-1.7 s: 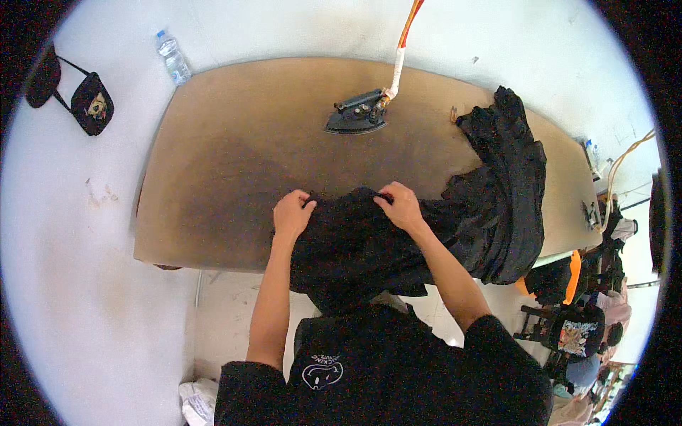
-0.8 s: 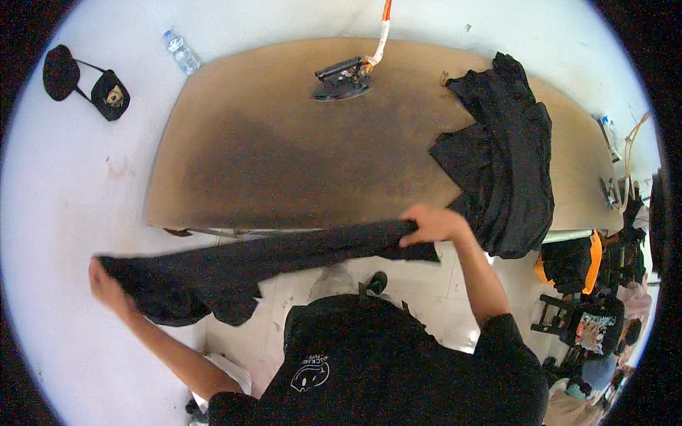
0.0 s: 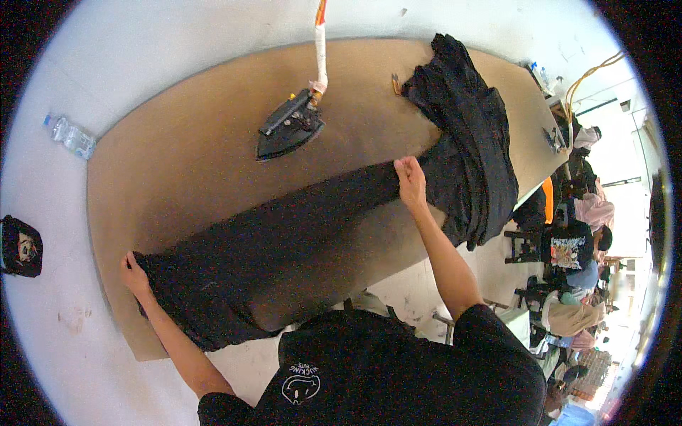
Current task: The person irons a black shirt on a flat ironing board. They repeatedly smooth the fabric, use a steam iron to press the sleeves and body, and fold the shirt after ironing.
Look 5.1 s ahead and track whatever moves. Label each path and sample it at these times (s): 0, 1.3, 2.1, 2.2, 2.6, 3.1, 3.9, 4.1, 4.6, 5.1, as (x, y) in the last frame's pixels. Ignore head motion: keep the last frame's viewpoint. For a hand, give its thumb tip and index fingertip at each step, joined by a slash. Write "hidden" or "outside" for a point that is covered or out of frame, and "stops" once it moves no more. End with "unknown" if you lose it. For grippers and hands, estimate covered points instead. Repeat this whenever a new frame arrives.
black steam iron: (289, 128) (284, 135) (317, 228) (288, 240) (216, 236) (203, 237) (362, 151) (345, 131) (320, 100) (320, 100)
black long-sleeved shirt: (240, 261) (223, 264) (223, 264) (223, 264) (221, 275) (208, 287) (226, 256) (240, 231) (296, 207) (269, 270)
left hand: (128, 252)/(127, 254) (297, 250)/(277, 234) (238, 290)/(215, 263) (211, 268)/(190, 256) (155, 231)/(151, 237) (169, 217)/(141, 203) (160, 316)/(149, 321) (181, 268)/(166, 274) (285, 250)/(267, 240) (294, 306)/(283, 292)
right hand: (395, 161)/(399, 166) (270, 142)/(260, 123) (299, 253)/(305, 232) (269, 263)/(276, 242) (191, 251)/(207, 229) (185, 252)/(193, 228) (349, 140)/(365, 134) (327, 124)/(343, 115) (274, 114)/(284, 99) (326, 282)/(335, 269)

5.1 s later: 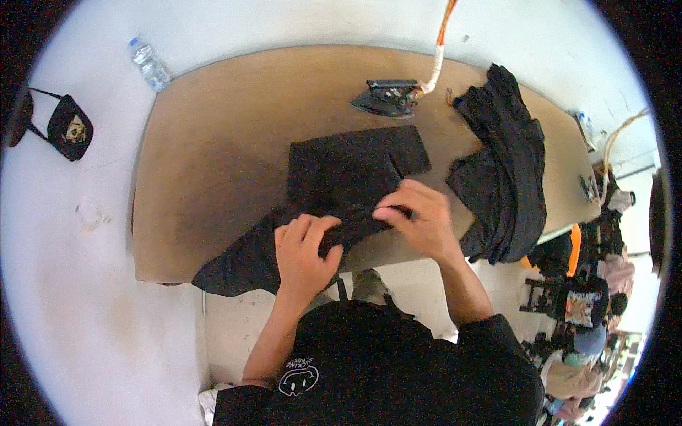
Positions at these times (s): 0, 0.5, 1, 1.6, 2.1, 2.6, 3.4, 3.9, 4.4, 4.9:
black steam iron: (387, 99) (387, 99) (387, 99) (387, 99) (387, 99) (397, 138) (354, 213) (223, 177) (263, 245) (328, 131)
black long-sleeved shirt: (325, 202) (492, 283) (416, 198) (397, 165) (383, 202) (382, 175) (332, 164) (293, 164) stops
left hand: (335, 242)/(332, 221) (317, 283)/(328, 256) (209, 219)/(209, 212) (176, 223)/(183, 231) (183, 253)/(181, 258) (195, 235)/(195, 242) (209, 220)/(209, 228) (220, 232)/(206, 233) (204, 199)/(200, 193) (187, 221)/(175, 210)
right hand: (375, 214)/(385, 204) (643, 303)/(640, 302) (418, 130)/(424, 133) (393, 141)/(400, 140) (377, 114)/(382, 111) (387, 128)/(392, 115) (326, 234)/(341, 211) (191, 185)/(208, 170) (240, 271)/(256, 252) (305, 122)/(323, 111)

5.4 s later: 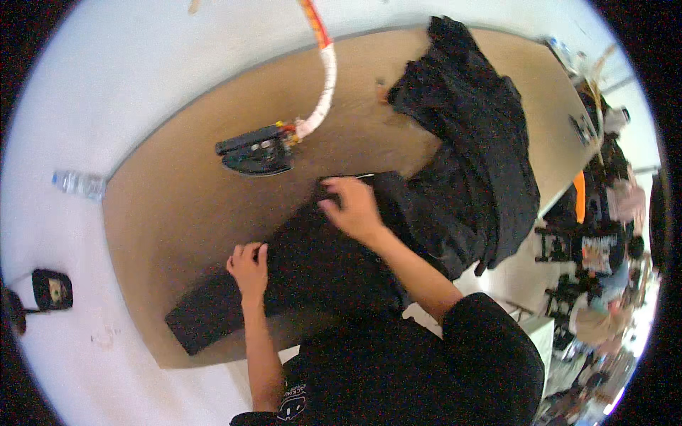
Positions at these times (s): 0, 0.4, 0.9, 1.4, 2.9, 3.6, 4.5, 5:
black steam iron: (256, 151) (256, 151) (256, 151) (256, 151) (256, 151) (270, 153) (287, 284) (321, 336)
black long-sleeved shirt: (325, 261) (348, 367) outside (290, 317) (301, 290) stops
left hand: (265, 249)/(258, 246) (234, 309)/(230, 307) (201, 405)/(202, 404) (204, 332)/(187, 327) (259, 242)/(248, 231) (241, 231)/(221, 217) (272, 300)/(269, 286) (294, 249)/(279, 222)
right hand: (325, 206)/(328, 183) (458, 233)/(463, 223) (483, 315)/(496, 309) (420, 251)/(430, 214) (291, 233)/(281, 217) (250, 145)/(266, 125) (268, 264)/(289, 242) (308, 347)/(321, 327)

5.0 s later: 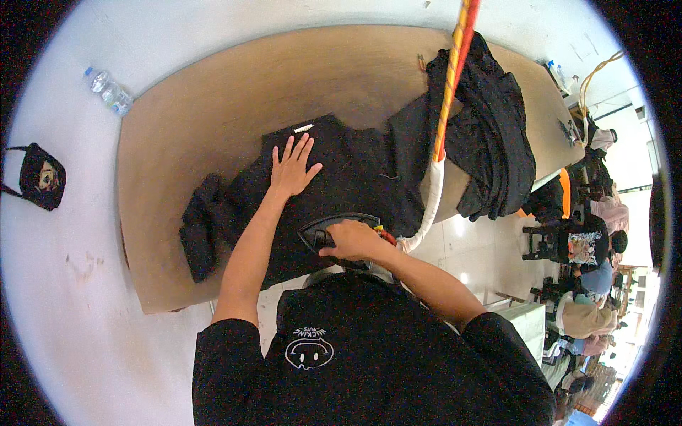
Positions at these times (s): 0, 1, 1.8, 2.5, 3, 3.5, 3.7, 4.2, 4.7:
black steam iron: (341, 236) (382, 219) (347, 226) (274, 201) (294, 262) (328, 234) (381, 213) (407, 234) (440, 178)
black long-sleeved shirt: (330, 192) (330, 192) (330, 192) (330, 192) (308, 192) (317, 192) stops
left hand: (317, 164)/(308, 138) (279, 240)/(271, 220) (286, 164)/(279, 147) (222, 217)/(222, 223) (228, 216)/(225, 220) (273, 235)/(261, 225) (265, 244)/(252, 232) (416, 176)/(402, 162) (268, 161)/(258, 154)
right hand: (322, 256)/(335, 239) (368, 222)/(379, 207) (335, 229)/(344, 213) (244, 178)/(262, 181) (273, 267)/(284, 250) (309, 234)/(315, 221) (361, 206)/(369, 199) (385, 249)/(394, 238) (426, 163)/(436, 157)

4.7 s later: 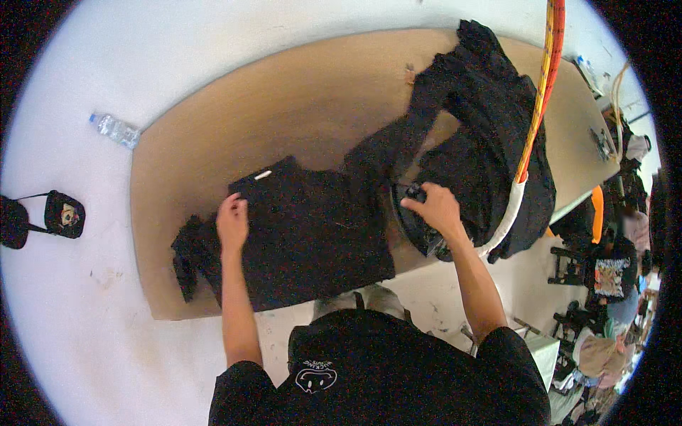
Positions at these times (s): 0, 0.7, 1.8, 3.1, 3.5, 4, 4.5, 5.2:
black steam iron: (422, 220) (416, 196) (365, 175) (256, 267) (222, 271) (234, 273) (202, 187) (249, 226)
black long-sleeved shirt: (304, 234) (262, 180) (257, 189) (257, 189) (257, 189) (289, 168) (277, 179) (277, 179)
left hand: (244, 203)/(237, 195) (193, 134)/(181, 129) (379, 224)/(361, 203) (211, 272)/(197, 269) (193, 239)/(205, 238) (203, 142)/(198, 147) (220, 266)/(221, 267) (209, 219)/(205, 208)
right hand: (406, 203)/(422, 193) (329, 90)/(330, 69) (350, 166)/(361, 151) (248, 271)/(250, 251) (223, 292)/(226, 274) (222, 302)/(231, 284) (193, 188)/(207, 171) (228, 230)/(240, 217)

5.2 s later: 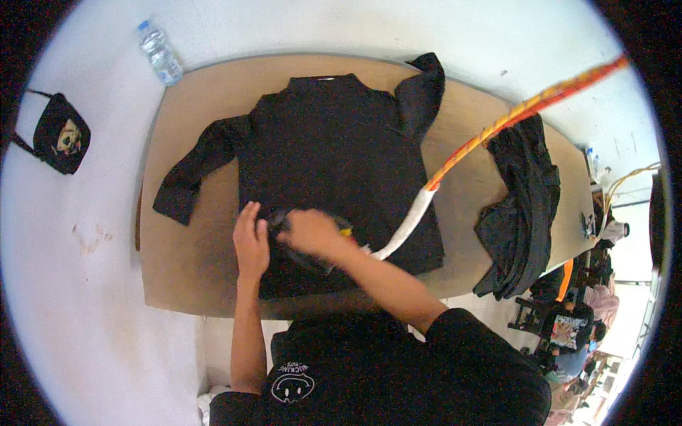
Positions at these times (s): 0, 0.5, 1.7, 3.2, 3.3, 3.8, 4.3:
black steam iron: (311, 241) (446, 193) (461, 200) (461, 200) (461, 200) (455, 187) (385, 130)
black long-sleeved shirt: (330, 181) (330, 181) (308, 304) outside outside hidden hidden
second black shirt: (519, 213) (519, 213) (519, 213) (519, 213) (519, 213) (523, 235) (516, 238)
left hand: (262, 220)/(256, 205) (228, 232)/(214, 222) (252, 287)/(249, 274) (433, 236)/(445, 215) (445, 223)/(457, 202) (467, 210)/(467, 195) (423, 166)/(407, 156)
right hand: (282, 239)/(294, 226) (437, 175)/(447, 172) (371, 332)/(377, 332) (404, 351)/(413, 351) (437, 322)/(444, 319) (511, 209)/(521, 204) (441, 270)/(442, 265)

